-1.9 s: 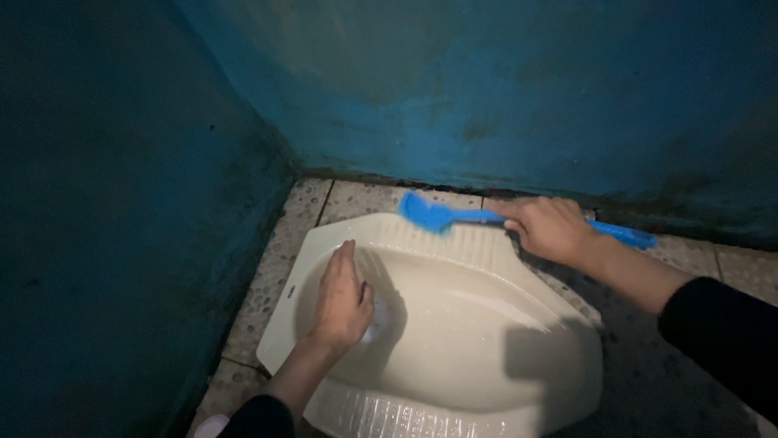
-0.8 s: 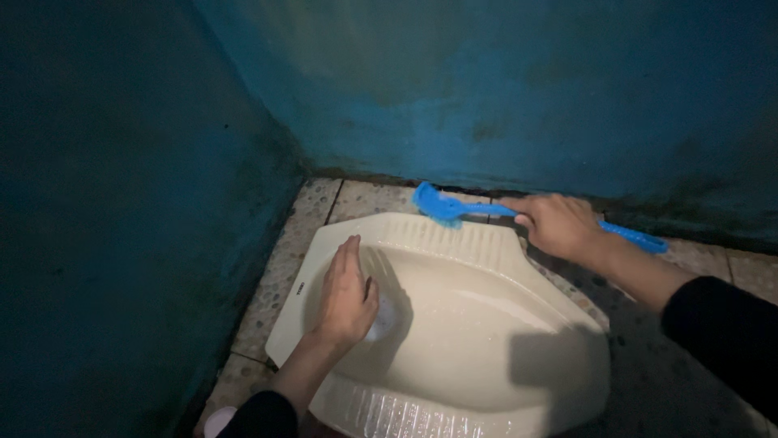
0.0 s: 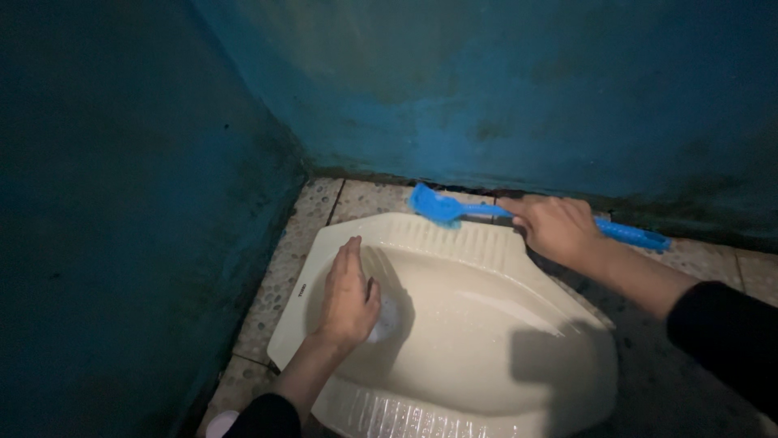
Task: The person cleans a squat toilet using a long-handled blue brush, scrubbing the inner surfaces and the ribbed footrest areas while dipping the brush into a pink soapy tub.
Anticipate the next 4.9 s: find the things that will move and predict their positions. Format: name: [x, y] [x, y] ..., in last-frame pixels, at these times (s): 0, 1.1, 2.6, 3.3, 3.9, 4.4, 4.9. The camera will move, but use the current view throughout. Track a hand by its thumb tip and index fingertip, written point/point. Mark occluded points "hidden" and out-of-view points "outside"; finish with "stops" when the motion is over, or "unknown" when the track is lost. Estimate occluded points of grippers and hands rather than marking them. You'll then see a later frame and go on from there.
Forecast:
long-handled blue brush: [535, 218] [523, 227] [517, 235] [520, 222] [511, 217] [508, 215] [498, 228]
right hand: [517, 224]/[504, 206] [511, 232]/[496, 213] [504, 243]/[485, 225] [505, 228]/[491, 212] [479, 223]/[476, 212] [474, 210]/[477, 199] [473, 234]/[471, 220]

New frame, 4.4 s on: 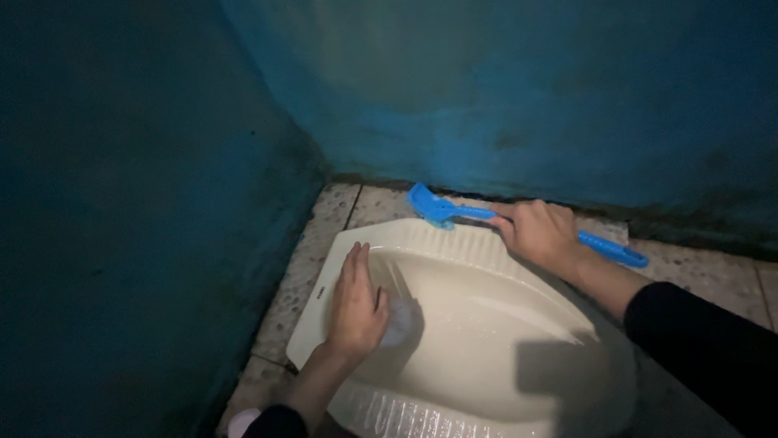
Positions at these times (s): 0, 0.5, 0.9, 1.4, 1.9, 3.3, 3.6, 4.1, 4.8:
long-handled blue brush: [525, 225] [515, 238] [513, 242] [527, 225] [518, 228] [507, 225] [511, 221] [501, 241] [489, 238]
left hand: [382, 291]/[362, 244] [381, 292]/[359, 244] [381, 294]/[359, 248] [381, 297]/[361, 252] [382, 298]/[362, 253] [386, 302]/[365, 256] [382, 304]/[361, 258] [382, 302]/[360, 257] [383, 309]/[361, 263]
right hand: [491, 220]/[494, 209] [490, 243]/[488, 229] [492, 250]/[487, 235] [493, 226]/[495, 214] [489, 234]/[488, 219] [482, 231]/[481, 218] [483, 226]/[483, 214] [476, 250]/[469, 235] [467, 251]/[460, 236]

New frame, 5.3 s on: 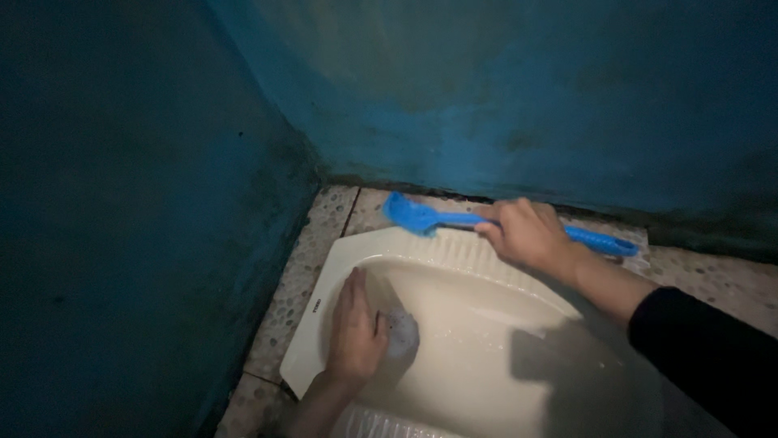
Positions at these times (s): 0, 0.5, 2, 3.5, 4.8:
long-handled blue brush: [509, 226] [496, 243] [627, 206] [567, 236] [637, 264]
left hand: [380, 316]/[356, 270] [383, 315]/[358, 269] [373, 304]/[354, 255] [374, 322]/[360, 265] [372, 329]/[358, 276]
right hand: [480, 229]/[480, 219] [467, 251]/[460, 234] [560, 217]/[541, 196] [527, 261]/[503, 258] [594, 264]/[571, 248]

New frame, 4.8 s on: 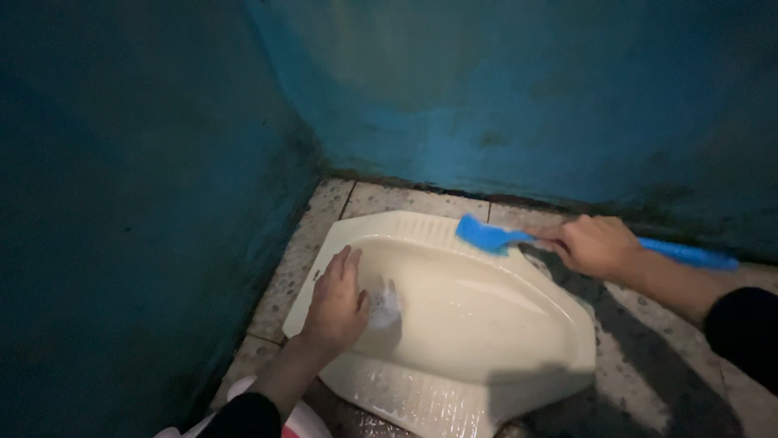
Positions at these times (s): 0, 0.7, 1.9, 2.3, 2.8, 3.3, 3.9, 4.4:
long-handled blue brush: [588, 241] [574, 228] [501, 223] [436, 234] [400, 239] [391, 248] [401, 261] [437, 315]
left hand: [364, 295]/[353, 248] [391, 297]/[385, 255] [370, 302]/[359, 260] [331, 316]/[316, 276] [279, 324]/[254, 296] [272, 325]/[249, 300] [272, 329]/[250, 303] [305, 320]/[286, 293]
right hand: [554, 241]/[536, 230] [538, 240]/[511, 230] [462, 228]/[442, 220] [399, 231]/[383, 225] [367, 248]/[364, 248] [359, 256]/[334, 245] [375, 271]/[353, 259] [407, 334]/[371, 325]

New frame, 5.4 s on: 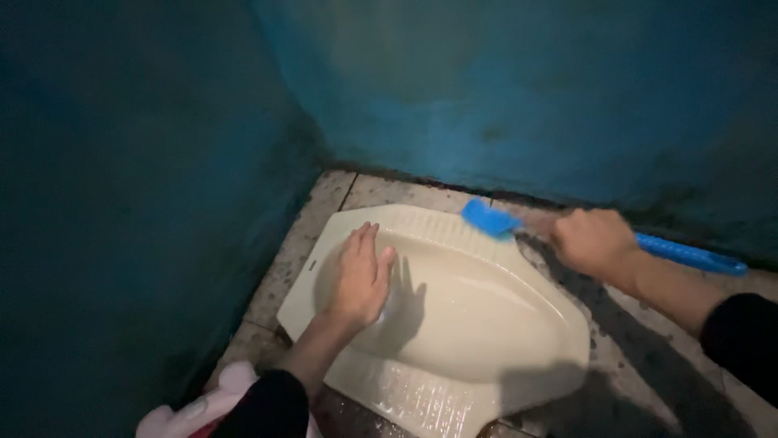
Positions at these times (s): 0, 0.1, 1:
long-handled blue brush: [596, 236] [589, 243] [529, 193]
right hand: [558, 239]/[530, 222] [552, 249]/[521, 232] [503, 241]/[509, 245]

